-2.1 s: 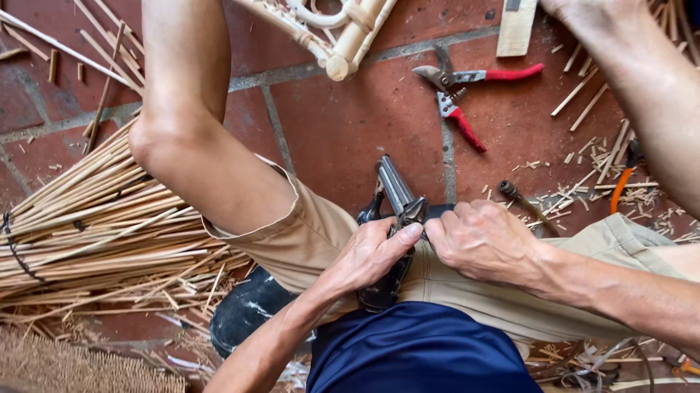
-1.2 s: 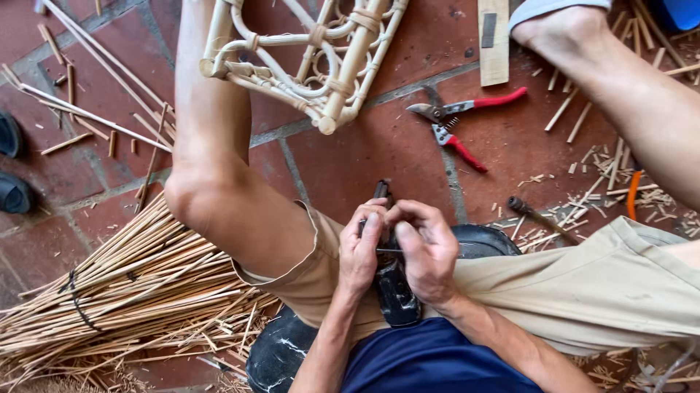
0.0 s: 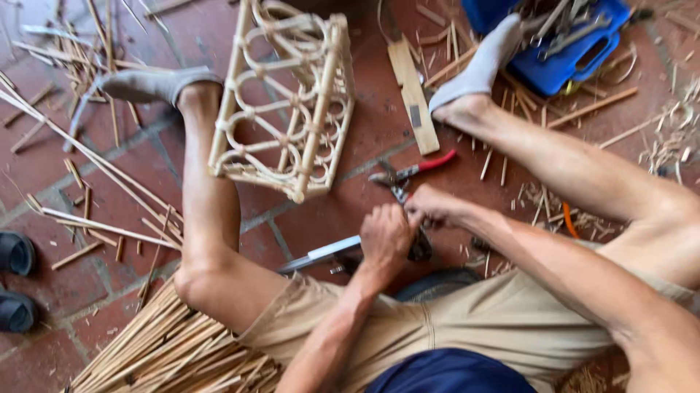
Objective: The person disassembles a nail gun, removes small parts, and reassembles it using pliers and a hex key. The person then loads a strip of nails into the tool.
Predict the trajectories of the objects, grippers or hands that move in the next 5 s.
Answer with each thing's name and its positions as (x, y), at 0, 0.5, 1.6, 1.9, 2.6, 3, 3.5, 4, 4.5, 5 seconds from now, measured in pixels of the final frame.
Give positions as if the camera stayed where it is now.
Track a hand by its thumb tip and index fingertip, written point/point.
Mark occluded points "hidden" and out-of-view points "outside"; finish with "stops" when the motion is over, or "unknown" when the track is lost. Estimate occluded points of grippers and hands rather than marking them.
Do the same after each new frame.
black pneumatic nail gun: (396, 240) (394, 261) (399, 239) (401, 238) (407, 242) (409, 243) (410, 244) (406, 245) (402, 242) (405, 255)
small L-shaped hex key: hidden hidden hidden (395, 191) (400, 205) (400, 208) (393, 210) hidden hidden hidden
left hand: (421, 212)/(401, 215) (406, 247)/(390, 241) (379, 204)/(382, 201) (382, 214)/(385, 206) (381, 224)/(386, 215) (379, 226)/(386, 217) (386, 230)/(390, 217) (391, 207)/(390, 209) (386, 198)/(381, 208) (393, 210)/(387, 221)
right hand: (404, 208)/(412, 217) (389, 215)/(390, 222) (397, 188)/(399, 194) (391, 197)/(393, 201) (398, 207)/(401, 213) (398, 211)/(400, 217) (395, 217)/(395, 219) (390, 189)/(392, 198) (380, 169)/(380, 178) (393, 184)/(396, 202)

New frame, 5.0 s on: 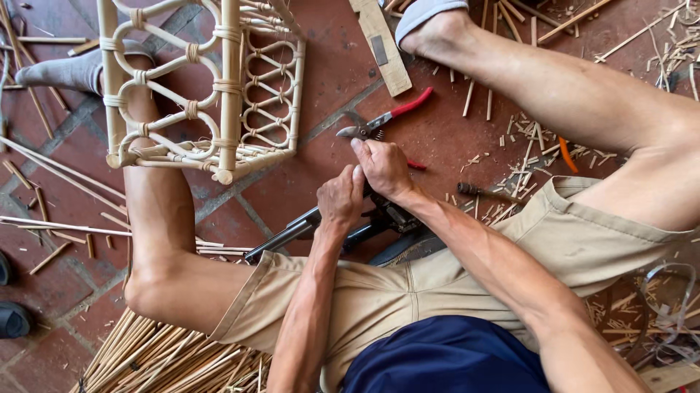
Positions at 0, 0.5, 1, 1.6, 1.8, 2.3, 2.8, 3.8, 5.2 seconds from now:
black pneumatic nail gun: (381, 216) (484, 258) (460, 264) (465, 258) (463, 247) (463, 241) (459, 243) (403, 314) (388, 300)
small L-shaped hex key: hidden hidden hidden hidden hidden (471, 199) (465, 200) (389, 268) (384, 242)
small dark metal nose plate of the nail gun: hidden hidden hidden hidden (452, 202) (446, 202) (441, 203) (388, 246) (376, 231)
left hand: (360, 166)/(357, 180) (501, 181)/(477, 195) (456, 191)/(442, 203) (445, 182)/(443, 200) (442, 179)/(440, 200) (437, 191)/(441, 194) (437, 216)/(439, 202) (375, 280)/(404, 245) (360, 255)/(394, 230)
right hand: (354, 136)/(363, 157) (502, 143)/(494, 188) (450, 165)/(453, 192) (452, 222)/(476, 211) (481, 229)/(476, 212) (468, 183)/(471, 182) (466, 187)/(460, 184) (402, 255)/(398, 236) (377, 252)/(385, 200)

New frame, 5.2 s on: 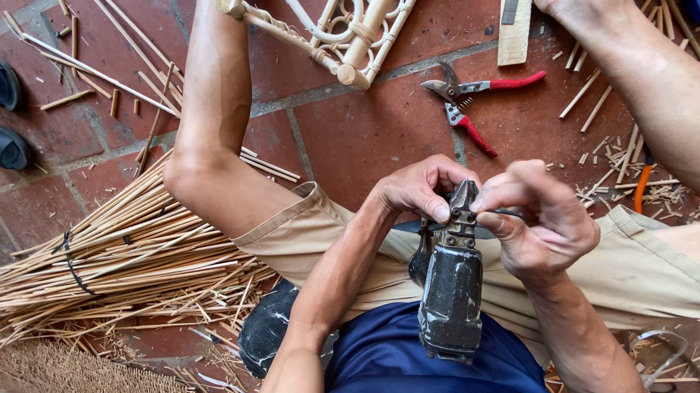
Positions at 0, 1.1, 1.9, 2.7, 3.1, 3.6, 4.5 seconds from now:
black pneumatic nail gun: (451, 273) (441, 275) (496, 269) (488, 258) (491, 260) (477, 241) (347, 255)
small L-shaped hex key: (500, 214) hidden (528, 199) (528, 219) (522, 219) (582, 186) (401, 79)
small dark metal nose plate of the nail gun: (464, 200) (454, 204) (502, 199) (504, 221) (502, 223) hidden hidden
left hand: (442, 218)/(479, 205) (429, 219)/(468, 207) (491, 232)/(502, 219) (493, 239)/(493, 217) (494, 240)/(492, 219) (487, 227)/(483, 207) (313, 235)/(346, 203)
right hand: (486, 223)/(523, 170) (510, 189)/(525, 171) (496, 220)/(515, 171) (510, 228)/(532, 188) (499, 227)/(518, 194) (570, 176)/(600, 149) (389, 127)/(384, 119)

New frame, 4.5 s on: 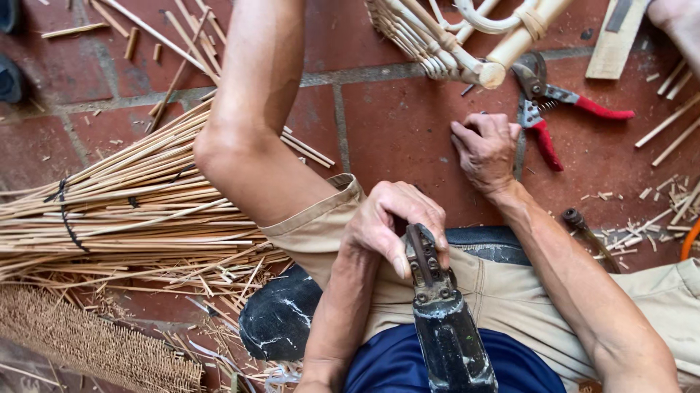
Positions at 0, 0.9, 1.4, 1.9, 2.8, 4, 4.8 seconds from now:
black pneumatic nail gun: (440, 311) (496, 328) (483, 334) (490, 334) (514, 359) (613, 292) outside
left hand: (397, 278)/(438, 243) (473, 269)/(497, 241) (460, 278)/(501, 250) (472, 281)/(509, 255) (505, 309)/(540, 280) (554, 237)/(553, 203) outside
right hand: (454, 136)/(452, 127) (523, 242)/(525, 234) (528, 221)/(523, 212) (515, 244)/(508, 239) (594, 216)/(587, 217) (552, 297)/(563, 270) outside

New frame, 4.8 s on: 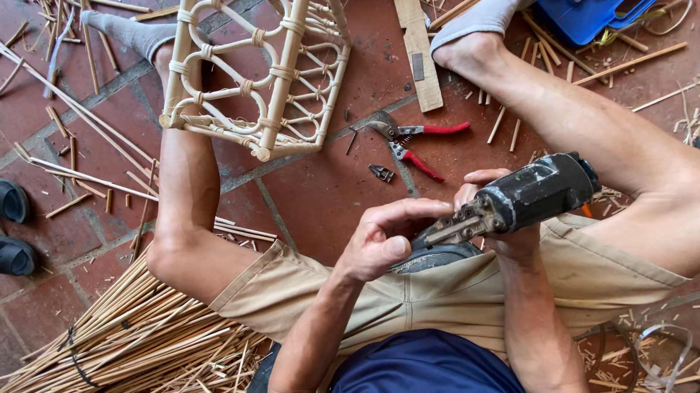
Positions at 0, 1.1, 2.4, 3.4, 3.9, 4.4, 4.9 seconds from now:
black pneumatic nail gun: (509, 207) (476, 224) (438, 214) (424, 203) (414, 198) (367, 204) (356, 203)
left hand: (411, 251)/(443, 209) (387, 252)/(405, 238) (401, 274)/(411, 228) (367, 267)/(393, 225) (368, 261)/(382, 218) (368, 225)/(355, 203) (361, 222)/(343, 205)
right hand: (481, 230)/(474, 177) (482, 219)/(461, 193) (438, 260)/(434, 241) (549, 172)/(548, 174) (556, 208)/(556, 206) (459, 181)/(459, 178) (431, 190)/(431, 191)

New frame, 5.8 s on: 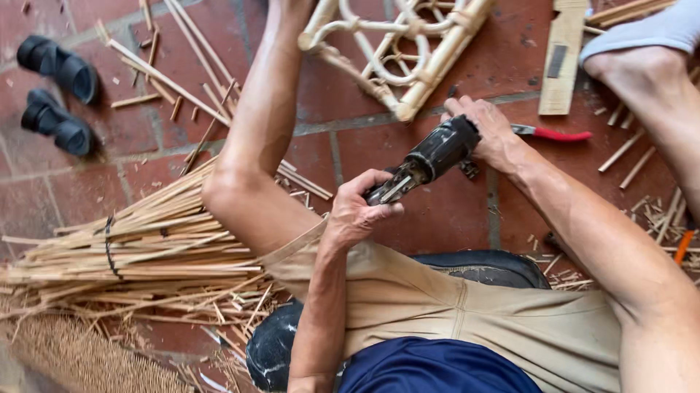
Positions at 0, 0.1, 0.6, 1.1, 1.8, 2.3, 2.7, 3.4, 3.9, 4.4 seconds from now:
black pneumatic nail gun: (429, 160) (423, 150) (438, 142) (463, 175) (457, 178) (457, 182) (456, 187) (465, 194) (477, 202) (467, 196)
small L-shaped hex key: hidden hidden hidden (486, 297) (485, 290) (489, 293) (489, 297) (500, 311) (499, 290) (491, 288)
left hand: (403, 211)/(395, 185) (394, 206)/(391, 182) (410, 192)/(451, 188) (448, 238)/(478, 230) (451, 241)/(478, 229) (457, 248)/(481, 235) (460, 258)/(484, 243) (463, 260)/(490, 251) (472, 264)/(490, 260) (460, 254)/(488, 245)
right hand: (442, 126)/(443, 114) (430, 125)/(433, 117) (544, 231)/(547, 203) (490, 314)/(497, 289) (492, 309)/(497, 288) (500, 313)/(500, 291) (502, 315)/(498, 299) (512, 334)/(524, 328) (509, 329)/(517, 315) (496, 313)/(508, 302)

